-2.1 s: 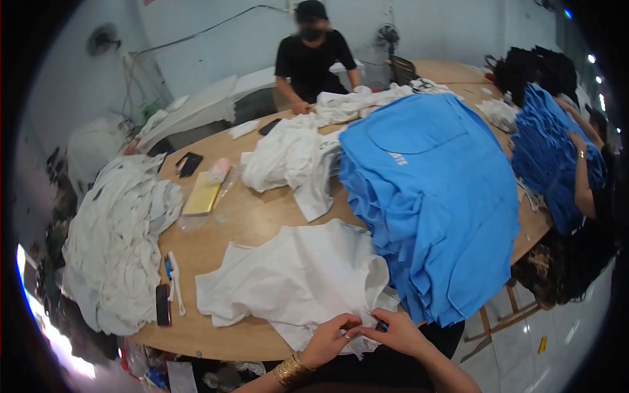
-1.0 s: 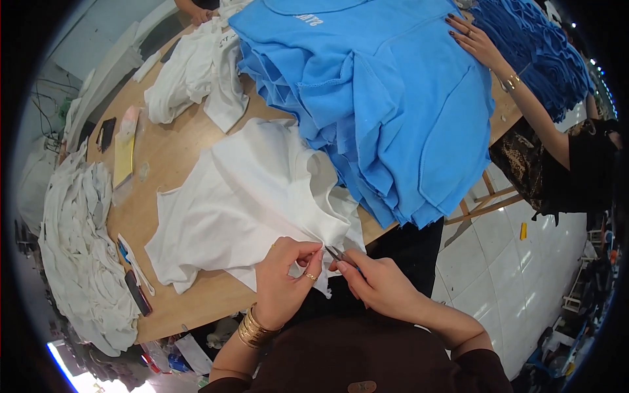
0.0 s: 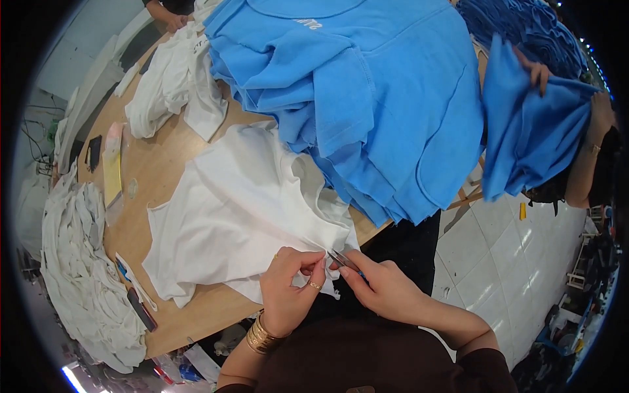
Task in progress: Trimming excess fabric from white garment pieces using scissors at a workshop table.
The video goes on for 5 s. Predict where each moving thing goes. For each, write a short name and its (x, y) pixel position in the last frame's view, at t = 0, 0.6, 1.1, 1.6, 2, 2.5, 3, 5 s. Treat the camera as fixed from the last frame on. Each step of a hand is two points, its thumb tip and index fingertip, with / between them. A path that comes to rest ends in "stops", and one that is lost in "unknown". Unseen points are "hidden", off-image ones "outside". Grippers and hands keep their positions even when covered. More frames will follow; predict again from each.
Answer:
right hand: (344, 273)/(347, 268) (343, 268)/(349, 266) (346, 244)/(347, 269) (345, 258)/(347, 282) (337, 258)/(340, 246) (342, 270)/(346, 264) (342, 270)/(346, 265) (339, 257)/(342, 271)

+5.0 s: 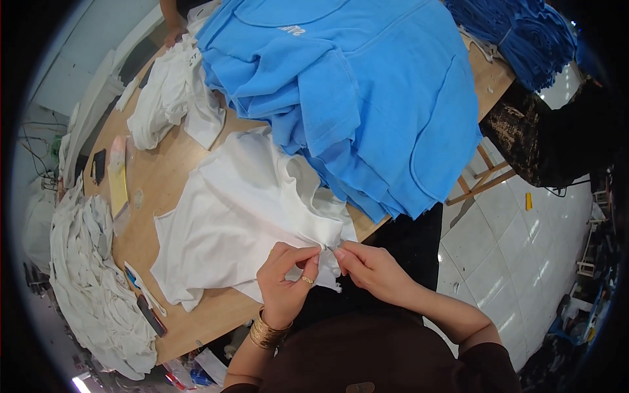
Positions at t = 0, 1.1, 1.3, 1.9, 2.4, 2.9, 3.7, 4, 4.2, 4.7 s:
white shirt: (252, 217) (223, 229) (216, 232) (240, 219) (245, 224) (238, 220) (226, 225) (226, 227) (224, 222) (236, 221)
blue-handled thread snips: (337, 252) (352, 232) (350, 233) (343, 250) (338, 259) (331, 250) (333, 244) (343, 245) (352, 247) (374, 236)
left hand: (314, 259)/(315, 248) (327, 252)/(321, 247) (319, 255)/(317, 248) (313, 255)/(310, 247) (315, 262)/(313, 252) (314, 257)/(316, 247) (321, 251)/(321, 242) (326, 254)/(327, 245) (327, 253)/(327, 244) (308, 250)/(306, 244)
right hand: (337, 253)/(342, 268) (327, 249)/(338, 238) (331, 255)/(342, 239) (345, 259)/(344, 256) (338, 270)/(347, 265) (331, 260)/(340, 257) (329, 249)/(326, 258) (334, 256)/(340, 262) (336, 253)/(347, 262) (350, 248)/(351, 242)

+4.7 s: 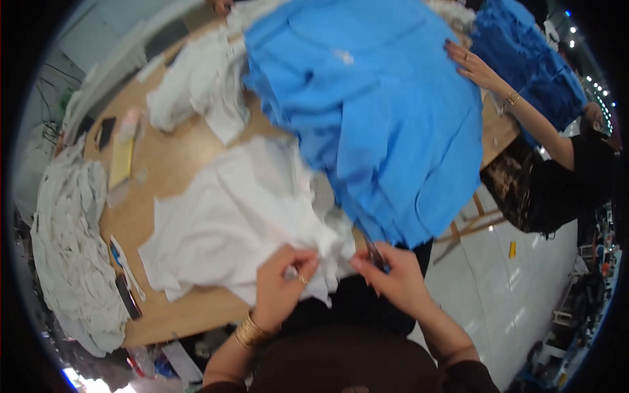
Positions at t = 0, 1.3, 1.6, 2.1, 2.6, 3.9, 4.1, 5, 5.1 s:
white shirt: (251, 221) (260, 223) stops
blue-handled thread snips: (377, 257) (344, 276) (344, 276) (341, 270) (347, 274) (356, 285) (354, 283) (348, 276) (347, 275)
left hand: (314, 262)/(313, 255) (316, 275)/(319, 265) (319, 276)/(322, 266) (324, 274)/(327, 265) stops
right hand: (355, 265)/(355, 260) (348, 290)/(353, 285) (347, 291)/(353, 285) (344, 273)/(345, 287) (353, 272)/(349, 295) (358, 272)/(351, 297) unknown

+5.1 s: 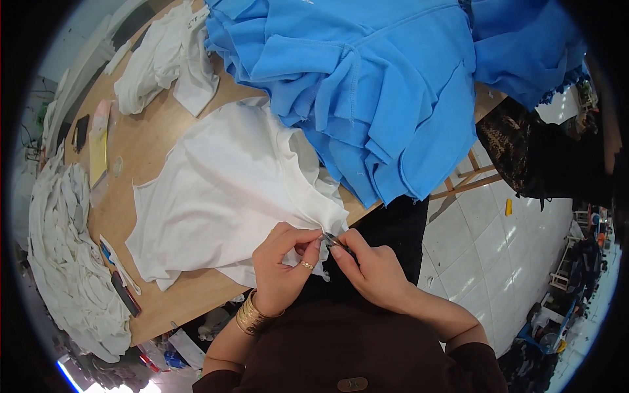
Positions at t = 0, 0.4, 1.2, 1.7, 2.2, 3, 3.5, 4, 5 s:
blue-handled thread snips: (337, 244) (344, 255) (363, 212) (357, 224) (359, 228) (347, 252) (343, 248) (350, 252) (351, 254)
left hand: (314, 243)/(316, 232) (312, 244)/(314, 233) (307, 246)/(309, 235) (323, 242)/(319, 231) (322, 243)/(321, 233) (321, 245)/(318, 236) (324, 245)/(319, 239) (328, 247)/(326, 239) (327, 250)/(328, 240)
right hand: (333, 253)/(343, 246) (342, 238)/(335, 267) (335, 226)/(349, 221) (334, 240)/(348, 228) (341, 241)/(350, 224) (347, 266)/(355, 262) (344, 259)/(349, 262) (356, 247)/(353, 274) (357, 249)/(356, 277)

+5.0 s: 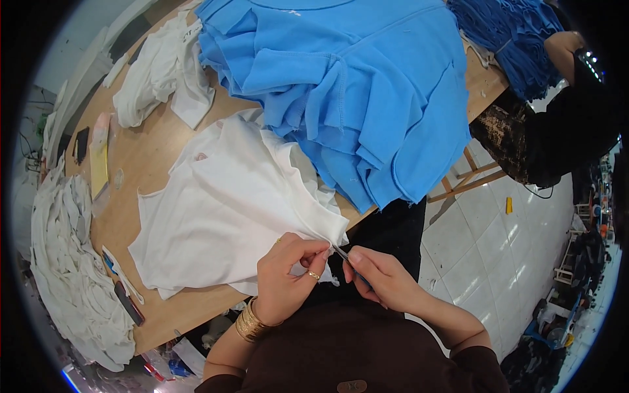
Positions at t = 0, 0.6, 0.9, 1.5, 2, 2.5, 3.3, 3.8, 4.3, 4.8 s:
blue-handled thread snips: (347, 258) (361, 251) (348, 260) (345, 262) (342, 257) (360, 231) (345, 252) (345, 253) (350, 261) (344, 243)
right hand: (352, 253)/(352, 280) (362, 234)/(357, 261) (356, 257)/(356, 283) (352, 260)/(353, 286) (349, 256)/(352, 281) (340, 234)/(344, 222) (348, 265)/(350, 266) (343, 265)/(349, 264) (349, 253)/(340, 266) (345, 246)/(343, 254)

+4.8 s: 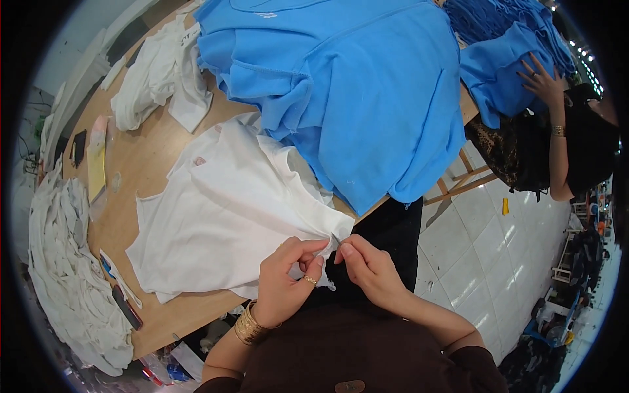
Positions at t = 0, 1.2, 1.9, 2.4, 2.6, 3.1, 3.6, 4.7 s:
right hand: (343, 248)/(341, 257) (351, 252)/(348, 276) (346, 249)/(346, 270) (349, 253)/(347, 273) (349, 252)/(348, 273) (351, 241)/(347, 263) (349, 251)/(349, 273) (350, 249)/(348, 272)

